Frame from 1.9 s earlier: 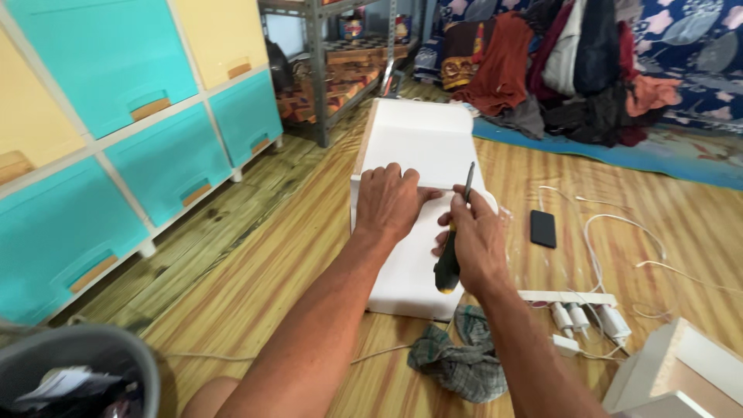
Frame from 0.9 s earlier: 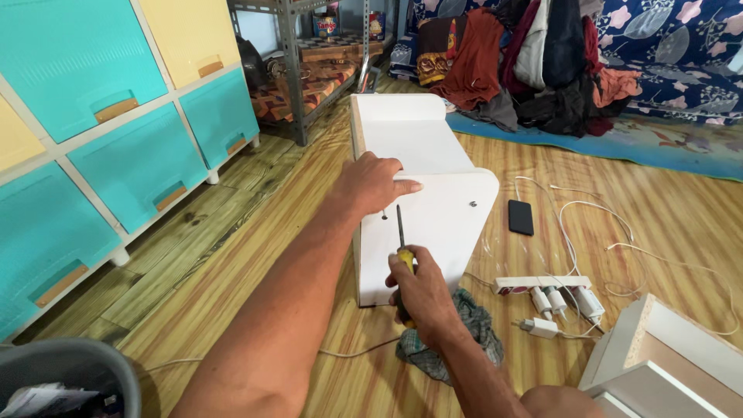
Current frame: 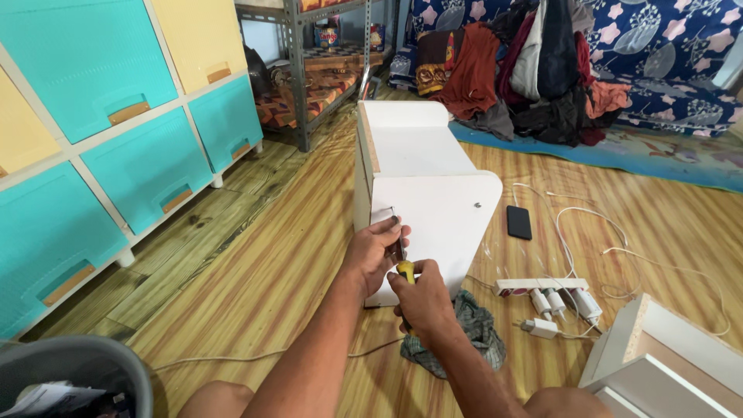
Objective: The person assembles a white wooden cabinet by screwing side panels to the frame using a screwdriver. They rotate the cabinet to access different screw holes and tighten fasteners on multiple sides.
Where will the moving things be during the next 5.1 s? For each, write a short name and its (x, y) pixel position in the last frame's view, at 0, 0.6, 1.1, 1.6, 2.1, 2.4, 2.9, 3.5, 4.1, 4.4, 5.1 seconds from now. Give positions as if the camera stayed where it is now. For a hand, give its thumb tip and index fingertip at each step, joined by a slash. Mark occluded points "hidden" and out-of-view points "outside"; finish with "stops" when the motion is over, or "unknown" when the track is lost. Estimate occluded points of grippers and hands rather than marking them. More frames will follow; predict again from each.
green and yellow screwdriver: (406, 274) (408, 272) (408, 270) (406, 270) (407, 277) (407, 271) (412, 269) (412, 263) stops
left hand: (396, 228)/(402, 221) (399, 230)/(402, 224) (400, 229)/(404, 225) (400, 224)/(403, 224) (401, 225)/(401, 228) (401, 225)/(403, 231) (408, 221)/(410, 226) (413, 221)/(411, 231) (410, 228)/(412, 236) (409, 229)/(413, 234) (401, 218)/(409, 229)
right hand: (389, 273)/(407, 270) (392, 274)/(409, 272) (392, 270)/(408, 271) (406, 253)/(396, 267) (405, 263)/(402, 274) (412, 263)/(398, 270) (417, 259)/(409, 268) (408, 272)/(409, 272) (425, 270)/(411, 274) (405, 276)/(406, 277) (430, 255)/(409, 281)

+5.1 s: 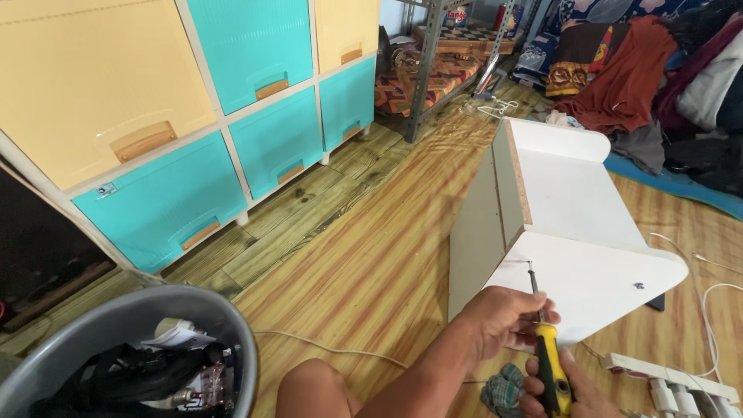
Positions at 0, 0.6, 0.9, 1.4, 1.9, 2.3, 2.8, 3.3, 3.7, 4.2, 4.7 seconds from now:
green and yellow screwdriver: (546, 341) (538, 341) (538, 344) (552, 351) (548, 350) (542, 349) (549, 347) (544, 347) (545, 353) (535, 357) (534, 357)
left hand: (544, 294)/(549, 308) (548, 300)/(552, 311) (543, 299)/(548, 312) (554, 322)/(563, 316) (557, 337)/(564, 329) (553, 333)/(562, 329) (573, 333)/(564, 340) (563, 214)/(544, 225) (580, 233)/(546, 242) (605, 245)/(550, 257) (605, 245)/(548, 260)
right hand: (564, 342)/(530, 360) (551, 376)/(538, 371) (556, 378)/(536, 365) (581, 375)/(557, 366) (563, 393)/(544, 383) (560, 393)/(542, 384) (540, 377)/(556, 385) (549, 379)/(542, 379) (550, 381)/(555, 388) (548, 393)/(541, 392) (537, 391)/(523, 384)

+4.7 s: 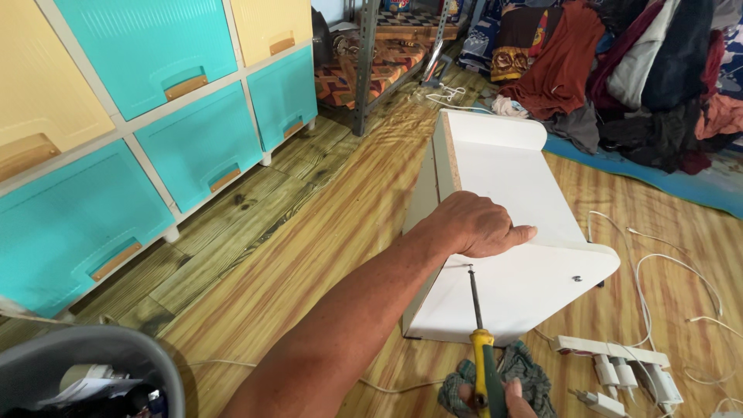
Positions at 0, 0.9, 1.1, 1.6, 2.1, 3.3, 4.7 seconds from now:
right hand: (487, 379)/(475, 372) (495, 377)/(489, 378) (489, 376)/(477, 385) (507, 377)/(486, 379) (506, 381)/(485, 382) (495, 380)/(483, 373) (501, 383)/(497, 379)

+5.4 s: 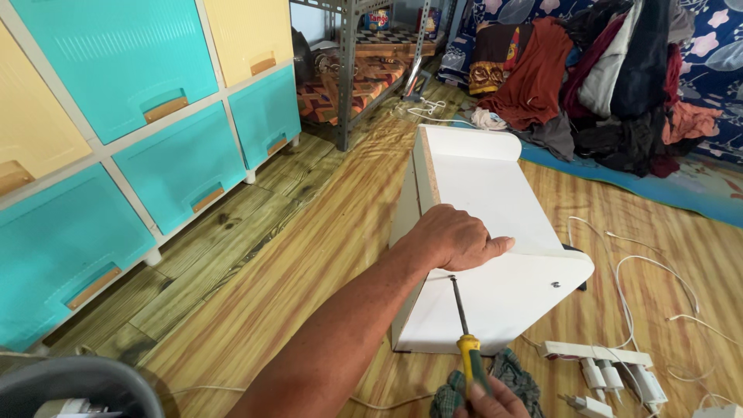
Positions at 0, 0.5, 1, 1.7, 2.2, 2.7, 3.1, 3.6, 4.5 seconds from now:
green and yellow screwdriver: (469, 347) (468, 349) (471, 349) (500, 345) (491, 351) (479, 348) (480, 345) (474, 343) (481, 339)
left hand: (511, 243)/(462, 262) (510, 244)/(462, 263) (510, 245)/(459, 266) (508, 243)/(463, 261) (510, 244)/(462, 260) (510, 243)/(461, 260) (509, 243)/(460, 261) (509, 243)/(461, 261) (505, 269)/(470, 250)
right hand: (488, 386)/(487, 385) (491, 377)/(471, 376) (497, 372)/(470, 375) (536, 357)/(561, 343) (491, 384)/(499, 359) (478, 376)/(493, 356) (477, 373)/(493, 353) (480, 385)/(476, 347) (490, 381)/(483, 333)

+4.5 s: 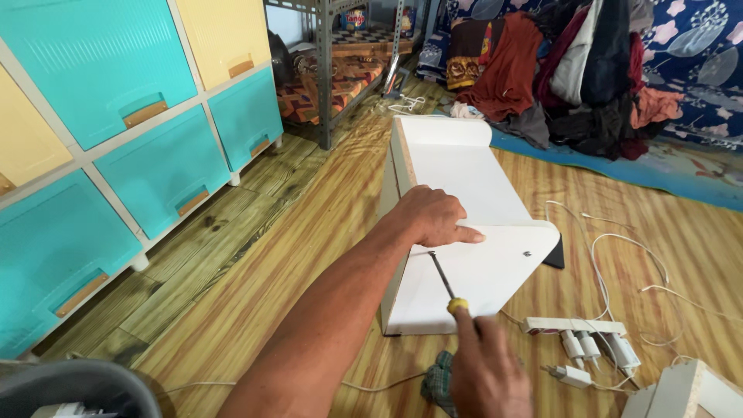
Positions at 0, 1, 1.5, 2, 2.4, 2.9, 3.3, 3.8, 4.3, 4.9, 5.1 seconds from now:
green and yellow screwdriver: (460, 309) (463, 290) (448, 301) (445, 301) (453, 302) (450, 300) (455, 300) (454, 294) stops
left hand: (479, 243)/(448, 229) (478, 224)/(448, 213) unknown
right hand: (470, 346)/(461, 304) (466, 319)/(471, 288) (442, 317)/(464, 294) (452, 309)/(445, 317) (467, 316)/(456, 321) (477, 320)/(459, 326) (478, 320)/(462, 325) (464, 315)/(460, 318) (452, 303)/(456, 311) (455, 302)/(461, 310) (453, 299)/(459, 303)

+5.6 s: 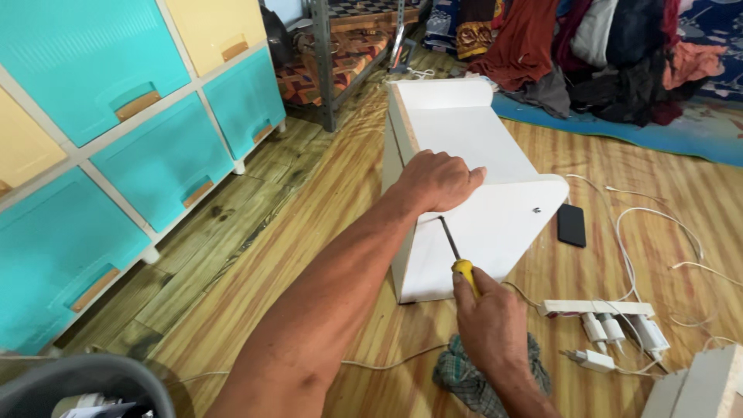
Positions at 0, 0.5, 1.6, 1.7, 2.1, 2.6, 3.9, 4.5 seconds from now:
green and yellow screwdriver: (463, 269) (485, 263) (560, 267) (558, 264) (558, 261) (558, 263) (554, 287) (472, 360)
white wooden cabinet with rounded side panels: (464, 192) (459, 188) (452, 187) (452, 187) (454, 188) (455, 188) (454, 204) (454, 204)
left hand: (478, 174)/(459, 186) (481, 171)/(452, 185) (517, 207)/(522, 185) (518, 207)/(523, 184) (519, 207)/(522, 186) (518, 207)/(523, 186) (555, 260)/(567, 249) (470, 342)/(467, 341)
right hand: (460, 280)/(467, 279) (483, 272)/(496, 265) (554, 278)/(568, 268) (553, 276)/(566, 266) (552, 272)/(564, 260) (552, 274)/(564, 263) (545, 292)/(558, 286) (468, 367)/(478, 362)

